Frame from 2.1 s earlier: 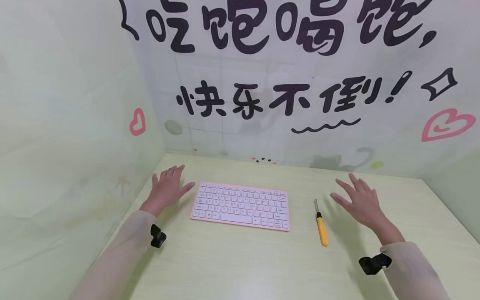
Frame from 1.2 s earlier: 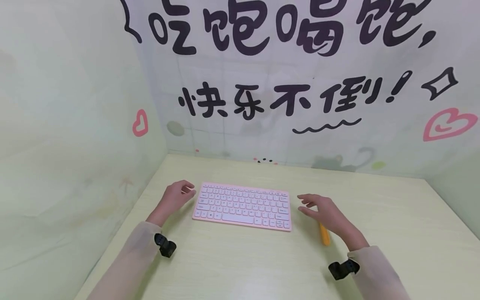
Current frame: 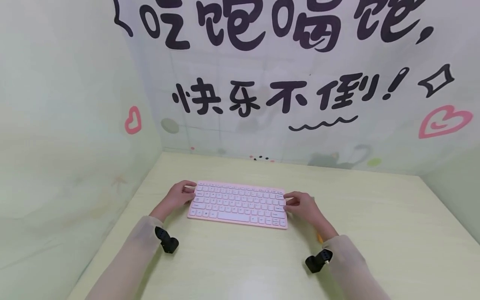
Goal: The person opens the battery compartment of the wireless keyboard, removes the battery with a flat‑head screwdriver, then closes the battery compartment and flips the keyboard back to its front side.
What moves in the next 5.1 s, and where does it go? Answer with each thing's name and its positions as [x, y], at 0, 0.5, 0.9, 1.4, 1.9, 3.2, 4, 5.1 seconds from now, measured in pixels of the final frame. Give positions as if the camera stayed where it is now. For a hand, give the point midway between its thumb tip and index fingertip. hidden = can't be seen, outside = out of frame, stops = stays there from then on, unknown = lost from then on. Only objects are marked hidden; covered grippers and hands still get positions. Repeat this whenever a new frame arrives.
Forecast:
pink wireless keyboard: [239, 204] [238, 204] [238, 204] [238, 201] [239, 198] [242, 195] [240, 191] [235, 182]
left hand: [195, 190] [196, 190] [196, 190] [193, 187] [194, 182] [196, 176] [194, 168] [194, 153]
right hand: [286, 203] [285, 203] [285, 203] [285, 199] [287, 197] [289, 196] [286, 194] [277, 194]

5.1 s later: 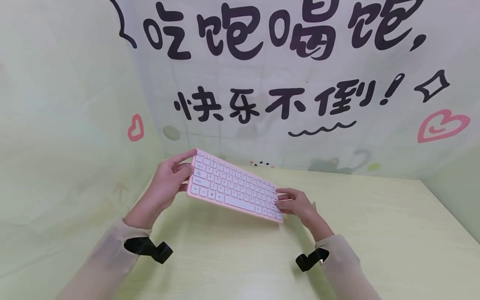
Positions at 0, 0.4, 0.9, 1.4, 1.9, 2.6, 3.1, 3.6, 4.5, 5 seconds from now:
pink wireless keyboard: [235, 187] [232, 186] [231, 185] [229, 183] [229, 180] [227, 179] [228, 177] [231, 172] [239, 168] [246, 166]
left hand: [194, 158] [193, 157] [196, 151] [198, 151] [203, 147] [204, 144] [209, 144] [210, 142] [230, 140] [242, 140]
right hand: [277, 198] [273, 200] [269, 200] [247, 205] [238, 208] [233, 208] [234, 207] [241, 199] [248, 196] [255, 194]

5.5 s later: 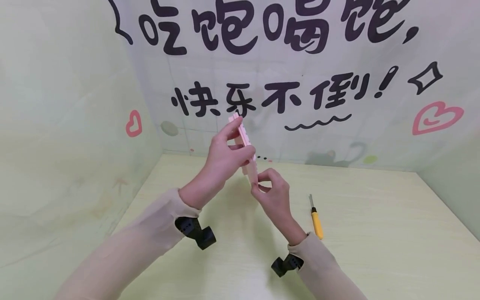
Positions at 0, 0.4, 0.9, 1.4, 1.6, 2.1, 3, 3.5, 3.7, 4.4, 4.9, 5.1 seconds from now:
pink wireless keyboard: [247, 156] [251, 155] [256, 152] [260, 152] [261, 151] [262, 150] [269, 149] [272, 149] [274, 149] [275, 148] [273, 151] [274, 153]
pink battery cover: hidden hidden hidden hidden hidden hidden [263, 109] [269, 109] [274, 109] [282, 108] [284, 112] [286, 114]
left hand: [248, 131] [255, 130] [262, 120] [271, 116] [276, 116] [282, 116] [269, 132] [250, 152] [244, 160] [236, 180] [232, 180] [230, 180]
right hand: [256, 182] [259, 180] [262, 174] [266, 172] [268, 171] [270, 171] [274, 171] [277, 171] [280, 171] [282, 169] stops

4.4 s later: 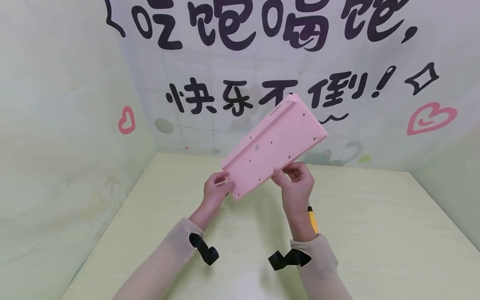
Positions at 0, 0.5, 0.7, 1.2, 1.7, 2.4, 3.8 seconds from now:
pink wireless keyboard: [272, 148] [271, 150] [272, 152] [272, 154] [269, 157] [256, 156] [246, 174]
pink battery cover: [281, 107] [282, 111] [285, 112] [291, 115] [290, 119] [281, 118] [282, 146]
left hand: [232, 179] [229, 180] [226, 179] [221, 177] [217, 176] [203, 174] [191, 177]
right hand: [280, 169] [280, 169] [282, 169] [285, 169] [285, 172] [281, 170] [306, 168]

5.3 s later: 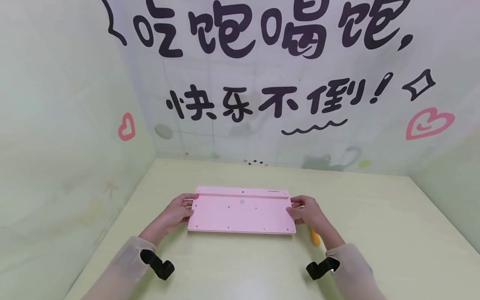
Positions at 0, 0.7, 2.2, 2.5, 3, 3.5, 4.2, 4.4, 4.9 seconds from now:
left hand: [196, 204] [194, 207] [209, 197] [229, 194] [251, 193] [264, 196] [269, 200] stops

